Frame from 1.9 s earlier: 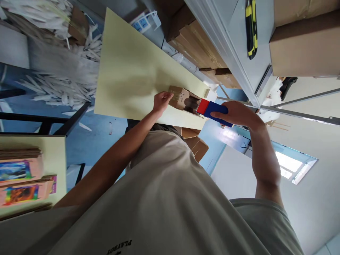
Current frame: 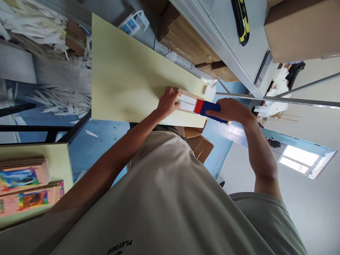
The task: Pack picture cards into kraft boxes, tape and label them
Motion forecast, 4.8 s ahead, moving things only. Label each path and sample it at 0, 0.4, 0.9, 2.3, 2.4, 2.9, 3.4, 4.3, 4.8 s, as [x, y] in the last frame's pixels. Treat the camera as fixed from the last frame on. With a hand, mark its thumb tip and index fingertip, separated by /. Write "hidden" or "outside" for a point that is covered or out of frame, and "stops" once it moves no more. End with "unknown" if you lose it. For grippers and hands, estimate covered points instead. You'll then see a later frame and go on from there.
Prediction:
small kraft box: [184, 102] [189, 102] [188, 103] [186, 103] [186, 103] [249, 122] [249, 122] [198, 105] [196, 104]
blue and orange tape dispenser: [209, 109] [204, 106] [200, 106] [202, 110] [202, 110] [232, 91] [255, 47] [250, 68] [250, 68]
left hand: [182, 105]/[181, 96] [177, 104]/[177, 94] [174, 92]/[171, 94] [171, 93]/[169, 94] [171, 93]/[168, 93] [238, 102]/[238, 91] [249, 76]/[250, 62] [181, 99]/[176, 104] [188, 101]/[177, 96]
right hand: [202, 113]/[216, 115] [199, 110]/[208, 108] [197, 110]/[199, 105] [201, 112]/[200, 110] [201, 112]/[201, 111] [234, 97]/[233, 95] [260, 59]/[256, 50] [196, 107]/[196, 102] [192, 106]/[196, 104]

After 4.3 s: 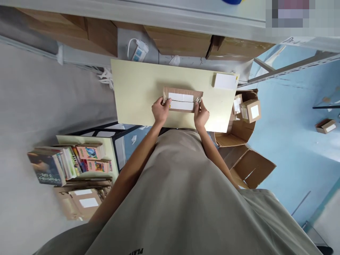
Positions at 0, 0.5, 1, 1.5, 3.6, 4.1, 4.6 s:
small kraft box: [182, 100] [183, 99] [184, 92] stops
white adhesive label: [225, 81] [225, 81] [225, 81] [225, 81] [209, 76] [208, 77] [213, 72]
left hand: [172, 97]/[167, 104] [181, 98]/[169, 96] [167, 100]/[166, 99] [160, 97]/[158, 91] [210, 66]/[202, 72] [209, 65]/[202, 71] [202, 77]/[201, 79]
right hand: [195, 103]/[201, 98] [188, 103]/[200, 100] [205, 104]/[201, 101] [212, 103]/[211, 101] [214, 71]/[214, 80] [213, 72]/[211, 80] [216, 69]/[212, 79]

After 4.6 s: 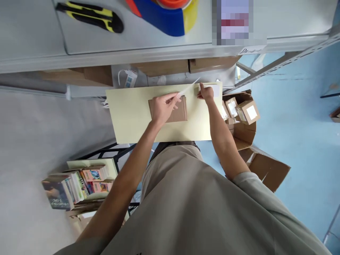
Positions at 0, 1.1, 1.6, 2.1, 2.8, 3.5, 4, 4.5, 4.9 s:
white adhesive label: [187, 89] [186, 137] [192, 143] [176, 157] [167, 156] [131, 143] [106, 137] [126, 137] [148, 133]
label backing paper: hidden hidden hidden hidden hidden [141, 130] [70, 117] hidden hidden
left hand: [179, 94]/[179, 96] [174, 146]/[171, 144] [180, 150]/[173, 148] [186, 157]/[179, 152] [177, 158]/[174, 155] [134, 136]/[134, 136] [84, 110]/[78, 121] [107, 112]/[113, 113] [152, 132]/[152, 129]
right hand: [198, 81]/[197, 90] [200, 127]/[205, 129] [205, 133]/[208, 132] [189, 139]/[196, 133] [172, 157]/[177, 156] [150, 140]/[157, 142] [121, 138]/[132, 140] [141, 135]/[148, 137] [156, 137]/[159, 140]

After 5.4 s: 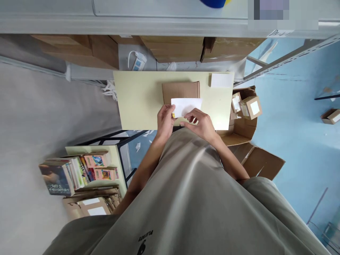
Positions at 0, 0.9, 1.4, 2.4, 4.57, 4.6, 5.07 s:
small kraft box: [181, 92] [181, 92] [181, 92] [181, 92] [180, 94] [180, 95] [187, 108]
white adhesive label: [186, 107] [181, 113] [182, 95] [182, 95] [179, 95] [180, 95] [187, 104]
left hand: [174, 104]/[171, 110] [170, 108]/[168, 114] [173, 91]/[169, 97] [172, 95]/[170, 97] [169, 103]/[162, 97] [169, 104]/[162, 97] [175, 113]/[172, 113]
right hand: [181, 121]/[184, 119] [189, 115]/[191, 118] [193, 93]/[193, 97] [191, 100]/[190, 100] [173, 99]/[174, 94] [175, 100]/[175, 94] [202, 113]/[203, 107]

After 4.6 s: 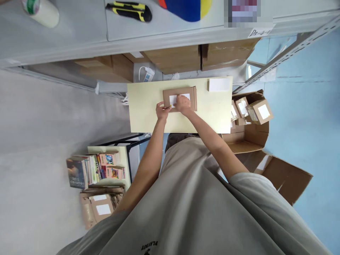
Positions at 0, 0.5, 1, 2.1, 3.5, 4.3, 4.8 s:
small kraft box: [180, 99] [185, 108] [203, 133] [247, 116] stops
white adhesive label: [180, 100] [185, 107] [202, 132] hidden hidden hidden hidden
left hand: [170, 108]/[164, 103] [174, 116]/[173, 116] [190, 144]/[189, 141] [243, 123]/[245, 117] [89, 192]/[108, 192] [93, 170]/[99, 167] [101, 167]/[104, 168]
right hand: [175, 104]/[176, 99] [199, 115]/[201, 110] [218, 144]/[217, 137] [259, 140]/[251, 139] [90, 175]/[103, 166] [111, 157]/[112, 153] [101, 157]/[105, 155]

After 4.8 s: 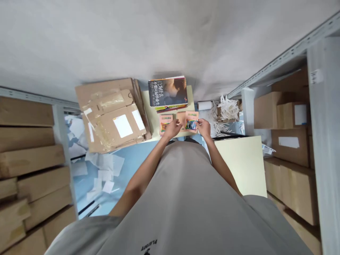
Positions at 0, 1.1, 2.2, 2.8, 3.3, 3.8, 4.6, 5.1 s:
pink picture card with blue image: [192, 122] [243, 182] [275, 212] [284, 217] [273, 212] [282, 213] [276, 220] [279, 215]
left hand: [184, 124]/[180, 123] [244, 184]/[234, 175] [284, 220]/[268, 205] [280, 231]/[276, 219] [279, 225]/[265, 207] [278, 231]/[273, 217] [283, 228]/[272, 213] [285, 226]/[270, 207]
right hand: [194, 121]/[195, 123] [251, 200]/[243, 190] [291, 235]/[274, 215] [288, 234]/[278, 216] [287, 235]/[273, 215] [283, 227]/[277, 212] [289, 242]/[279, 230] [289, 238]/[289, 222]

